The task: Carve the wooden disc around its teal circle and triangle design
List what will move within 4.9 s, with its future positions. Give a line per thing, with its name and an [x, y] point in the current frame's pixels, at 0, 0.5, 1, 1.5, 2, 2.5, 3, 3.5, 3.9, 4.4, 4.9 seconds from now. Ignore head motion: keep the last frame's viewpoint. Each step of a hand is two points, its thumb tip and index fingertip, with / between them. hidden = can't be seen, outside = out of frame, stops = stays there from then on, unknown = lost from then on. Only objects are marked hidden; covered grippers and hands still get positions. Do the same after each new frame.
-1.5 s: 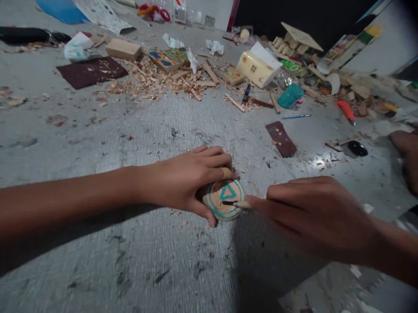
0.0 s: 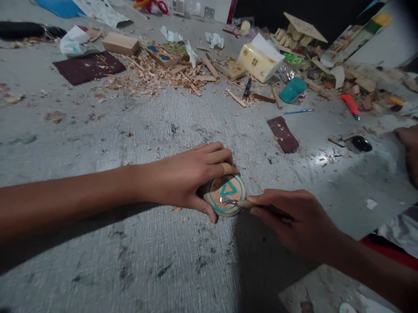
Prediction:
wood-handled carving chisel: [247, 203] [259, 203] [256, 203] [250, 208] [260, 202] [255, 202] [255, 203] [255, 205] [245, 199] [232, 201] [242, 201]
left hand: [225, 224]/[240, 177] [223, 220]/[228, 176] [221, 218]/[218, 187] [224, 218]/[221, 184] [220, 219]/[221, 182] [218, 219]/[225, 179] [220, 220]/[225, 180] [222, 221]/[226, 180] [218, 218]/[229, 179] [222, 220]/[227, 182] [217, 217]/[222, 187]
right hand: [253, 210]/[250, 211] [258, 205]/[257, 209] [256, 202]/[259, 213] [253, 214]/[250, 212] [262, 207]/[263, 213] [259, 204]/[264, 211] [256, 205]/[261, 214] [258, 196]/[295, 213] [252, 193]/[280, 204] [245, 236]/[262, 241] [224, 171]/[251, 180]

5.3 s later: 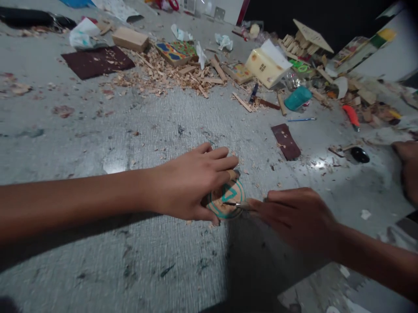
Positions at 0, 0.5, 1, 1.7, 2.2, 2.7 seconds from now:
wooden disc with teal design: [227, 198] [228, 199] [228, 200] [227, 199] [227, 199] [234, 164]
wood-handled carving chisel: [250, 207] [247, 212] [251, 208] [249, 207] [260, 204] hidden
left hand: [224, 227]/[235, 185] [226, 225]/[233, 182] [226, 230]/[233, 180] [223, 228]/[234, 182] [223, 228]/[231, 182] [223, 171]/[238, 153]
right hand: [255, 205]/[272, 221] [253, 215]/[247, 213] [261, 211]/[254, 209] [254, 211]/[250, 210] [264, 207]/[263, 210] unknown

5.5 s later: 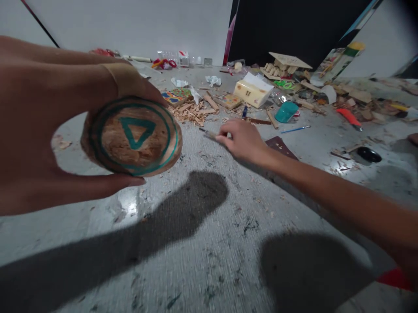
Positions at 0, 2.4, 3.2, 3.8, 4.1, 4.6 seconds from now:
wooden disc with teal design: hidden [195, 185] [224, 208] [224, 209] [225, 209] [221, 205]
wood-handled carving chisel: [214, 136] [244, 146] [262, 213] [256, 214] [246, 211] [242, 217]
right hand: [214, 143]/[216, 148] [249, 151]/[252, 155] [264, 217]/[261, 217] [257, 209]/[256, 213] [251, 209]/[258, 215] [237, 216]/[228, 217]

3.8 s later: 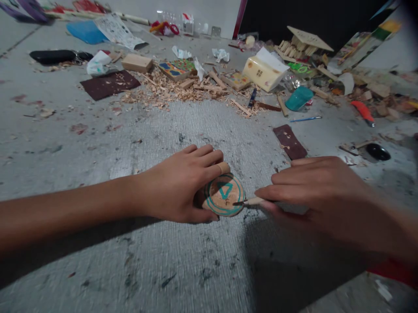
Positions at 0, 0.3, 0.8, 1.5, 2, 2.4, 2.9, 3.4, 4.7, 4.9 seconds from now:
wooden disc with teal design: [225, 195] [225, 195] [221, 191] [223, 194] [216, 200] [212, 203] [213, 203] stops
wood-handled carving chisel: [259, 203] [249, 199] [244, 205] [297, 136] [283, 142] [264, 188] [241, 194] [237, 194] [235, 196] [233, 195]
left hand: [216, 217]/[226, 179] [216, 216]/[226, 178] [219, 214]/[224, 178] [223, 221]/[223, 179] [203, 219]/[237, 188] [201, 226]/[229, 186] [210, 222]/[216, 187] [212, 223]/[220, 191] stops
right hand: [262, 198]/[259, 202] [256, 197]/[262, 203] [239, 203]/[230, 204] [276, 148]/[282, 137] [279, 148]/[277, 151] [263, 191]/[251, 189] [255, 198]/[236, 193] [248, 201]/[236, 192] [245, 204]/[233, 194] [239, 201]/[230, 194]

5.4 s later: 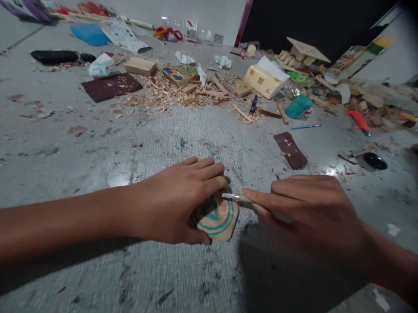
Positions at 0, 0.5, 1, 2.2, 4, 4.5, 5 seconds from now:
wood-handled carving chisel: [247, 201] [240, 203] [231, 203] [228, 199] [233, 209] [231, 129] [231, 120]
right hand: [257, 203]/[242, 196] [255, 209]/[242, 201] [241, 212]/[232, 200] [238, 208]/[228, 195] [236, 208]/[239, 209] [231, 136]/[233, 140] [233, 124]/[238, 131]

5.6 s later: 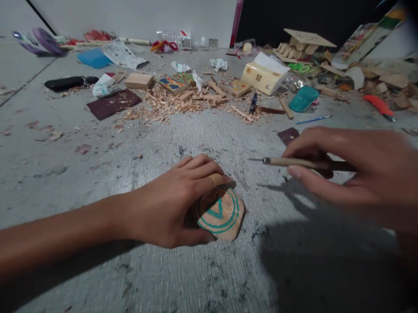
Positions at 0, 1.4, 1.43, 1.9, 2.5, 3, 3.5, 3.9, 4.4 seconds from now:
wooden disc with teal design: [220, 212] [218, 208] [218, 208] [217, 209] [221, 210] [216, 203] [216, 203] [217, 202] [222, 198]
wood-handled carving chisel: [297, 163] [255, 198] [255, 198] [257, 194] [265, 191] [254, 200] [240, 203] [235, 205] [235, 204]
left hand: [215, 240]/[234, 186] [192, 140]/[183, 150] [189, 134]/[180, 145] [212, 236]/[217, 188] [215, 240]/[236, 184] [212, 226]/[227, 183] [211, 228]/[225, 187] [211, 228]/[221, 191] [223, 219]/[211, 199]
right hand: [288, 166]/[288, 163] [257, 200]/[255, 206] [257, 200]/[256, 207] [258, 198]/[258, 202] [268, 196]/[267, 196] [266, 196]/[258, 201] [265, 201]/[281, 215] [268, 199]/[268, 210] [256, 202]/[258, 209]

